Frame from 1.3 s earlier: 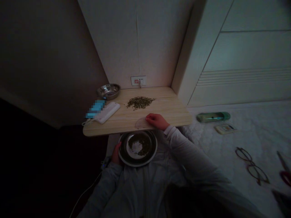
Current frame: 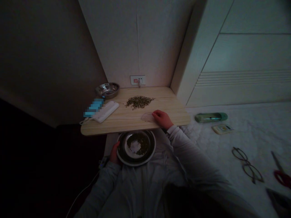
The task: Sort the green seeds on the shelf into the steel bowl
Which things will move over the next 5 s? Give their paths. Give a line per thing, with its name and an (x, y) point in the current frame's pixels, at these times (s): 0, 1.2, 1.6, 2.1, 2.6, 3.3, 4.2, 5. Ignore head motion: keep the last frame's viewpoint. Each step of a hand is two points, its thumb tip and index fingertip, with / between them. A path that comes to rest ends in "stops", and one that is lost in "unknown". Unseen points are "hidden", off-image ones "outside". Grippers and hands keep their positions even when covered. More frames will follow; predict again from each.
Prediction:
large steel bowl with green seeds: (136, 147) (138, 147) (143, 147) stops
clear plastic scraper: (147, 117) (145, 118) (144, 120) (144, 123) (144, 123) (154, 112) (160, 114) (157, 101)
left hand: (120, 142)/(125, 140) (122, 141)/(126, 141) (127, 139)/(130, 138) stops
right hand: (153, 115)/(153, 116) (150, 116)/(151, 118) (150, 118)/(150, 119) (149, 120)/(150, 121) (148, 121)/(150, 122) (159, 110)/(161, 112) (168, 119)/(164, 117) (163, 104)/(160, 103)

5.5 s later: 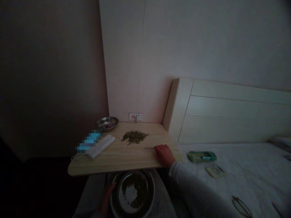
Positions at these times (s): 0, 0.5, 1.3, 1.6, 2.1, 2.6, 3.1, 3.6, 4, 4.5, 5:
large steel bowl with green seeds: (133, 193) (131, 194) (130, 196) (128, 196) stops
clear plastic scraper: (151, 148) (153, 137) (147, 146) (146, 147) (134, 141) (132, 142) (131, 144) (129, 145) (127, 146) (126, 148) (127, 153)
left hand: (117, 185)/(121, 179) (115, 185)/(116, 184) (115, 185)/(121, 183) (113, 186)/(117, 183) (111, 187)/(116, 184) (111, 187)/(116, 186) (111, 188)/(115, 187) (111, 188)/(113, 187) (111, 187)/(116, 185) (111, 187)/(116, 183) (112, 186)/(118, 183)
right hand: (157, 151)/(155, 151) (158, 140)/(156, 140) (152, 147)/(150, 146) (152, 146)/(150, 146) (137, 141)/(136, 139) (135, 143)/(134, 142) (135, 145)/(133, 144) (133, 146)/(131, 144) (132, 148)/(129, 146) (133, 151)/(129, 150) (134, 156)/(131, 154)

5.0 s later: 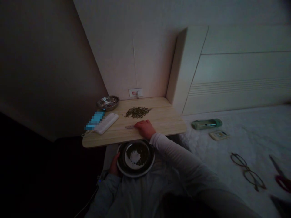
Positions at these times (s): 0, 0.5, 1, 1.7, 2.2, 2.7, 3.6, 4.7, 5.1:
clear plastic scraper: (130, 127) (132, 130) (132, 132) (144, 127) (135, 134) (136, 126) (135, 131) (134, 135) (136, 127)
right hand: (138, 128)/(135, 128) (139, 133)/(136, 131) (140, 135)/(137, 133) (150, 127)/(148, 126) (142, 133)/(139, 131) (142, 126)/(139, 124) (141, 128)/(138, 128) (141, 132)/(138, 132) (143, 126)/(141, 126)

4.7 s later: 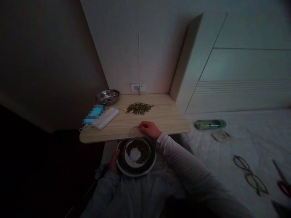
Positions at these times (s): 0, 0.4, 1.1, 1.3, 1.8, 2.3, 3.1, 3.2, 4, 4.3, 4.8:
clear plastic scraper: (135, 132) (138, 124) (143, 124) (143, 124) (142, 123) (140, 125) (138, 125) (138, 125) (139, 126) (156, 127) (151, 130)
right hand: (142, 129)/(139, 129) (145, 123)/(142, 123) (150, 122)/(148, 122) (150, 122)/(147, 122) (149, 122)/(146, 122) (147, 123)/(144, 122) (145, 124)/(142, 123) (145, 123)/(142, 123) (146, 124)/(144, 123) (163, 126)/(160, 125) (159, 130)/(156, 128)

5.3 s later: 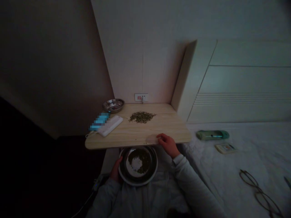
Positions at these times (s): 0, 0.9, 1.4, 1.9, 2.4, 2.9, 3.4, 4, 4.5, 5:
clear plastic scraper: (152, 140) (150, 141) (142, 135) (138, 138) (136, 133) (148, 126) (157, 120) (156, 124) (158, 118) (158, 115)
right hand: (159, 140)/(156, 138) (158, 141)/(155, 139) (152, 136)/(148, 132) (145, 137)/(142, 135) (142, 136)/(142, 135) (153, 128)/(155, 129) (162, 122)/(163, 122) (161, 127)/(161, 127) (162, 121)/(163, 121) (163, 118)/(163, 117)

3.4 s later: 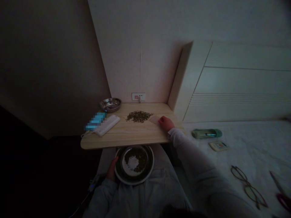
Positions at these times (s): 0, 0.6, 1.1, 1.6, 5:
clear plastic scraper: (154, 119) (154, 123) (155, 117) (155, 115) (133, 122)
right hand: (159, 121)/(160, 121) (158, 126)/(158, 126) (159, 121)/(160, 120) (160, 117)/(160, 117) (136, 118)/(134, 121)

